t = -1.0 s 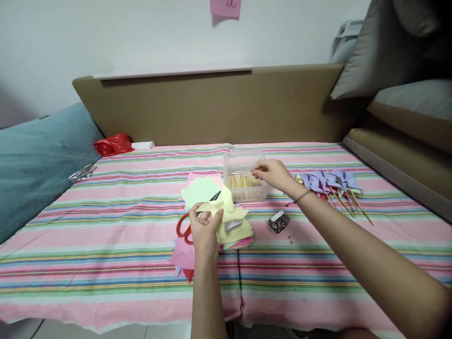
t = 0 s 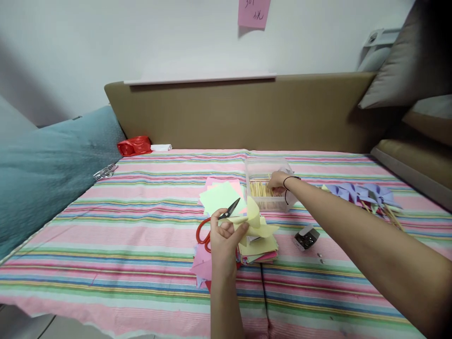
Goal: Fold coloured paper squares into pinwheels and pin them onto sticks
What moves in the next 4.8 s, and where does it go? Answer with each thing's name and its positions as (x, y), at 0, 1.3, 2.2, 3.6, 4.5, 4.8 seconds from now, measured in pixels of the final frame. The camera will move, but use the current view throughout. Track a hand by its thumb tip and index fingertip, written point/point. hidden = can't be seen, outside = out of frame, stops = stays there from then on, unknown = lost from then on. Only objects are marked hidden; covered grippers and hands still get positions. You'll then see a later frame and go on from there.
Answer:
yellow paper pinwheel: (251, 222) (305, 236) (297, 232) (302, 234) (311, 245) (312, 244)
wooden stick: hidden (317, 231) (317, 234) (319, 232) (326, 238) (327, 238)
left hand: (249, 222)/(226, 210) (313, 230)/(286, 214) (309, 230)/(281, 206) (311, 230)/(278, 204) (314, 229)/(283, 207) (316, 232)/(282, 208)
right hand: (259, 179)/(261, 177) (322, 234)/(314, 234) (318, 239)/(311, 231) (321, 238)/(317, 229) (334, 241)/(326, 233) (336, 242)/(329, 235)

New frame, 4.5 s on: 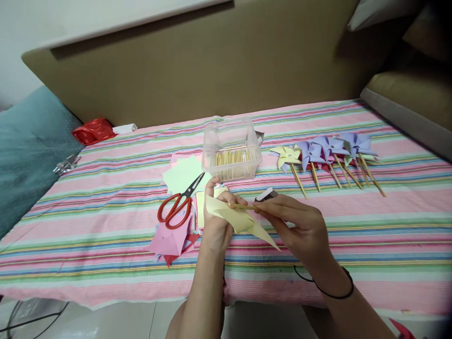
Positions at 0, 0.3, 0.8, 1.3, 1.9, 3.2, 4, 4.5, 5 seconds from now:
yellow paper pinwheel: (238, 218) (238, 218) (239, 216) (241, 220) (236, 220) (241, 197) (219, 189) (227, 166) (221, 161)
wooden stick: (254, 209) (254, 209) (254, 208) (255, 209) (253, 210) (257, 202) (252, 194) (240, 191) (239, 188)
left hand: (235, 202)/(219, 180) (236, 205)/(217, 182) (238, 205)/(216, 185) (235, 209)/(222, 189) (230, 207)/(217, 191) (240, 197)/(222, 184) (197, 181)/(202, 184) (249, 195)/(247, 192) (245, 190)/(241, 186)
right hand: (266, 210)/(251, 205) (267, 211)/(251, 206) (267, 213)/(249, 205) (268, 211)/(252, 206) (266, 214)/(252, 207) (268, 205)/(256, 201) (272, 201)/(267, 198) (250, 209)/(247, 211) (252, 209)/(251, 216)

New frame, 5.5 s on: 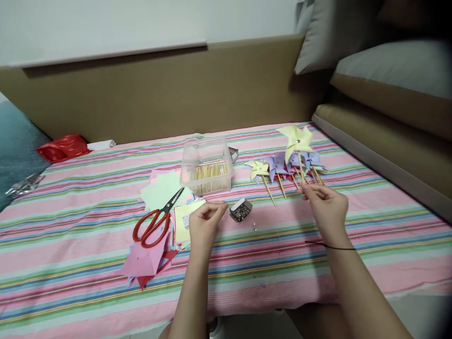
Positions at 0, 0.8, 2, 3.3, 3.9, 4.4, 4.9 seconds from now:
yellow paper pinwheel: (297, 141) (309, 158) stops
wooden stick: (302, 170) (310, 176) (326, 186) stops
yellow paper square with diagonal cuts: hidden (197, 224) (192, 225) (218, 203) (212, 229) hidden hidden
left hand: (227, 204)/(226, 208) (182, 203)/(185, 206) (184, 223)/(182, 217) (189, 231)/(189, 221) (199, 231)/(210, 218) unknown
right hand: (302, 186)/(301, 188) (312, 183)/(311, 184) (205, 229)/(203, 235) (230, 201)/(232, 207) (224, 245)/(214, 248) unknown

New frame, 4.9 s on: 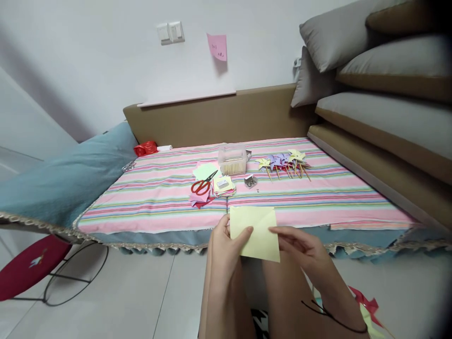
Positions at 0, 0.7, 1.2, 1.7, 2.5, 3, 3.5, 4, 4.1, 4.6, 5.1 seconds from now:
yellow paper square with diagonal cuts: (255, 232) (264, 230) (278, 221) (278, 217) (257, 225) (261, 227) (258, 224) (259, 228) (259, 229) (261, 244) (261, 251)
right hand: (278, 238)/(272, 227) (284, 241)/(280, 235) (297, 235)/(295, 228) (291, 232)/(292, 224) (268, 228)/(270, 228) (267, 227)/(269, 228) (266, 223)/(279, 208) (266, 225)/(279, 209) (266, 225)/(279, 210) (263, 234)/(271, 215) (263, 242)/(268, 221)

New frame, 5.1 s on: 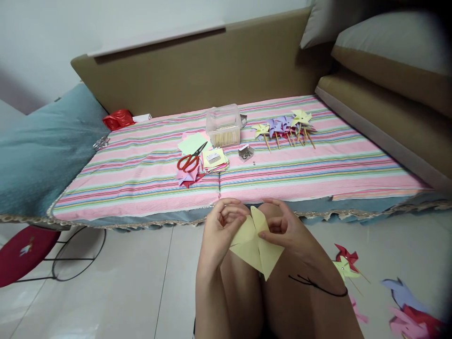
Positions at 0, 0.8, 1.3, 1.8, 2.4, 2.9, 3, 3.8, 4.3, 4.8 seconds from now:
yellow paper square with diagonal cuts: (257, 241) (264, 238) (263, 242) (257, 242) (254, 237) (257, 223) stops
left hand: (248, 215)/(240, 204) (247, 216)/(261, 229) (261, 238)/(254, 226) (256, 223)/(248, 221) (253, 218)/(244, 214) (258, 213)/(229, 195) (256, 211)/(227, 195) (256, 211)/(226, 195) (256, 212)/(228, 196) (258, 215)/(231, 198)
right hand: (260, 230)/(264, 201) (263, 227)/(267, 196) (263, 230)/(266, 198) (260, 229)/(266, 197) (258, 226)/(266, 196) (264, 216)/(274, 195) stops

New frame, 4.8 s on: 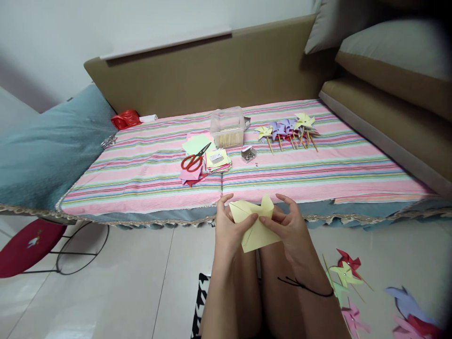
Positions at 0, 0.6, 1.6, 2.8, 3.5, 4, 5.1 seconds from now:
left hand: (260, 213)/(234, 196) (250, 208)/(228, 195) (259, 218)/(238, 203) (259, 214)/(237, 205) (258, 213)/(235, 204) stops

